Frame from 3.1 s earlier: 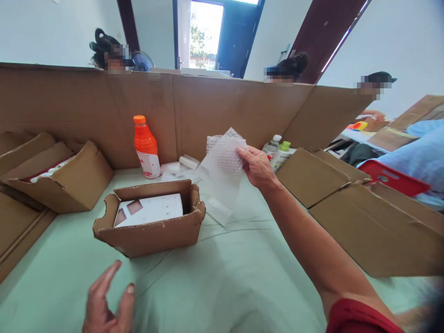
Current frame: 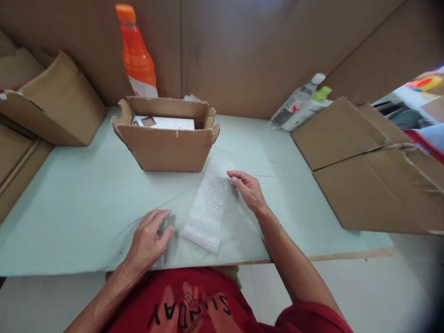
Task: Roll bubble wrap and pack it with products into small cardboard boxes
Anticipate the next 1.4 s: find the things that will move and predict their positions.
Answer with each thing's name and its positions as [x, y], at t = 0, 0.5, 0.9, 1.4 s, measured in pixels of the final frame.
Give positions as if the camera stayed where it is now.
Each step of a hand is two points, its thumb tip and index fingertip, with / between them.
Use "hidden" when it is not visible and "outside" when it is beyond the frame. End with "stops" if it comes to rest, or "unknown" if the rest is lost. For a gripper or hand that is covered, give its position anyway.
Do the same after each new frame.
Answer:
left hand: [170, 226]/[172, 215] [185, 240]/[187, 217] [179, 235]/[181, 221] [190, 238]/[203, 230]
right hand: [232, 178]/[227, 175] [226, 246]/[211, 235] [220, 229]/[223, 210] [216, 221]/[225, 202]

